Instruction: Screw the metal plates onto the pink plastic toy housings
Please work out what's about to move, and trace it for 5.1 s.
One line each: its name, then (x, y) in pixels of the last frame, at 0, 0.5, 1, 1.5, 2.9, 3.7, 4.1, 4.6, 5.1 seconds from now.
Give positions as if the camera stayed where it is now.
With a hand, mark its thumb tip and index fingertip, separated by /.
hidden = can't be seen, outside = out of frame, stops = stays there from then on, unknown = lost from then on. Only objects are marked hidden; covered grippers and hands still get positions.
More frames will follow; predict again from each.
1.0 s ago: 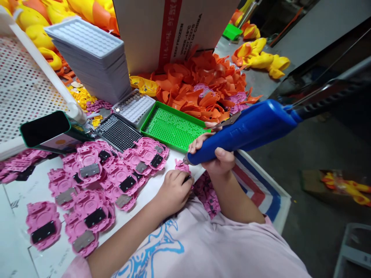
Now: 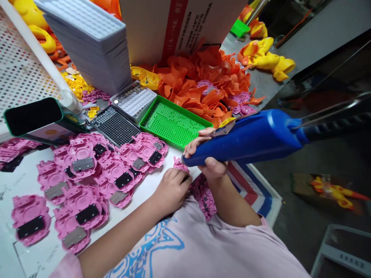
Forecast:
blue electric screwdriver: (243, 141) (268, 113) (255, 95) (252, 96) (253, 96) (257, 130) (246, 135) (242, 142) (363, 140)
left hand: (189, 186)/(193, 181) (188, 186)/(193, 180) (186, 187)/(192, 182) (186, 187)/(192, 181) (185, 187)/(191, 181) (187, 187)/(192, 180) (189, 187)/(192, 180) (190, 188)/(191, 182) (188, 178)/(188, 168)
right hand: (205, 158)/(202, 136) (232, 129)/(218, 123) (236, 98)/(231, 105) (234, 100)/(231, 104) (236, 99)/(231, 102) (229, 145)/(216, 135) (216, 151)/(206, 134) (215, 159)/(207, 141) (299, 145)/(283, 133)

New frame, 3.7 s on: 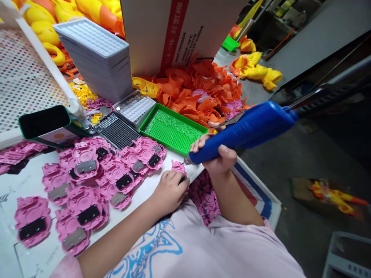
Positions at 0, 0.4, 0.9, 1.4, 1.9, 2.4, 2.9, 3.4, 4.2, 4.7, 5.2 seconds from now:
blue electric screwdriver: (242, 133) (234, 137) (231, 143) (327, 140) (239, 102) (238, 102) (237, 103) (268, 105) (224, 133) (226, 145) (243, 128)
pink toy housing with black plate: (152, 155) (152, 155) (152, 155) (152, 155) (152, 158) (179, 177) stops
left hand: (185, 189)/(190, 182) (186, 188)/(190, 182) (188, 189)/(189, 184) (185, 179)/(185, 169) (159, 167)/(159, 159) (182, 193)/(188, 189) (180, 192)/(184, 186) (181, 197)/(184, 185) (181, 194)/(184, 186) stops
right hand: (220, 146)/(209, 138) (209, 152)/(200, 137) (208, 159)/(201, 143) (279, 145)/(266, 136) (224, 106)/(220, 111) (222, 108)/(220, 112) (223, 111)/(220, 113) (248, 117)/(233, 119) (213, 148)/(197, 142) (207, 163)/(195, 143) (227, 143)/(212, 131)

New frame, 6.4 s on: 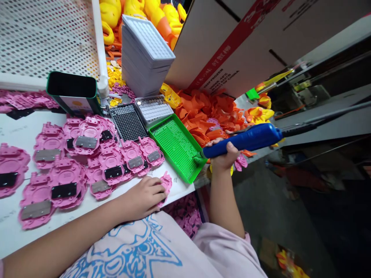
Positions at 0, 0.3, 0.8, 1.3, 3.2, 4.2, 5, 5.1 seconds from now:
blue electric screwdriver: (243, 141) (261, 142) (245, 144) (243, 143) hidden (239, 167) (228, 186) (228, 186)
right hand: (229, 143)/(224, 142) (246, 144)/(233, 142) (231, 144)/(226, 142) (230, 144)/(224, 144) unknown

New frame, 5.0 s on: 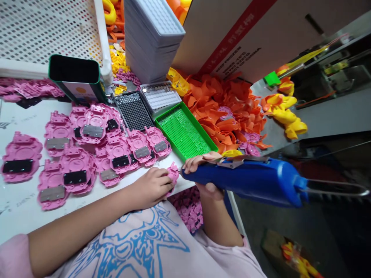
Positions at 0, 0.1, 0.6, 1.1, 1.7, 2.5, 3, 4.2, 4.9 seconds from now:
blue electric screwdriver: (243, 178) (244, 178) (334, 190) (269, 134) (264, 132) (262, 132) (263, 131) (257, 129) (282, 136)
pink toy housing with black plate: (172, 177) (172, 177) (186, 197) hidden hidden hidden hidden hidden hidden
pink toy housing with grey plate: (158, 142) (158, 142) (158, 142) (161, 140) (176, 169) (170, 173) stops
left hand: (170, 195)/(176, 188) (170, 194)/(176, 188) (180, 220)/(187, 205) (165, 151)/(168, 145) (176, 185)/(180, 179) (169, 189)/(174, 184) (168, 190)/(174, 183) (164, 190)/(174, 182) (164, 190)/(173, 182)
right hand: (210, 186)/(207, 160) (209, 187)/(206, 160) (287, 187)/(263, 167) (247, 133)/(241, 136) (245, 133)/(239, 134) (244, 132)/(240, 128) (247, 130)/(240, 132) (239, 126)/(234, 131) (264, 134)/(250, 131)

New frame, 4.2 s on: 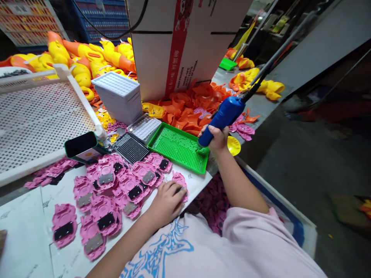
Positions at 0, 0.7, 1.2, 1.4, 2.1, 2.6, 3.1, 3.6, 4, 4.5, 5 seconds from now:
blue electric screwdriver: (221, 121) (234, 121) (218, 146) (217, 146) (211, 153) (239, 119) (226, 119) (224, 119) (235, 118) (215, 143) (215, 148)
right hand: (208, 125)/(209, 129) (221, 126)/(215, 126) (202, 156)/(197, 150) (200, 156)/(195, 149) (191, 168)/(186, 153) (219, 128)/(216, 130) (213, 124)/(211, 129) (210, 124)/(208, 128) (222, 124)/(215, 121) (202, 155)/(193, 151) (199, 159)/(194, 150)

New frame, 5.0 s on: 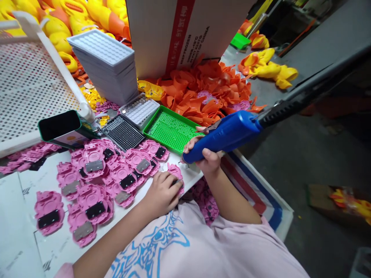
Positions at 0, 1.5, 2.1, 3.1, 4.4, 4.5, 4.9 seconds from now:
blue electric screwdriver: (222, 137) (253, 152) (243, 149) (212, 161) (237, 107) stops
pink toy housing with grey plate: (140, 161) (140, 161) (140, 161) (140, 161) (142, 161) (142, 161) (165, 169)
left hand: (180, 193)/(184, 184) (172, 183)/(175, 182) (178, 187)/(175, 182) (184, 193)/(181, 192) (148, 169)/(144, 162) (148, 169)/(144, 163) (171, 184)/(173, 176)
right hand: (202, 149)/(195, 139) (230, 174)/(207, 157) (221, 169)/(205, 151) (182, 182)/(169, 165) (220, 110)/(215, 116) stops

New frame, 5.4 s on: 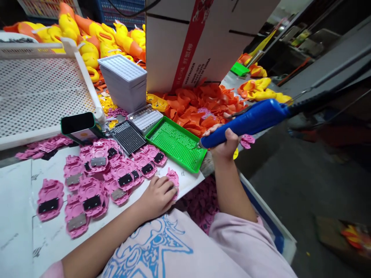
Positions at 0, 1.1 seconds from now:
blue electric screwdriver: (245, 124) (222, 121)
right hand: (225, 129)/(221, 127) (210, 125)/(208, 126)

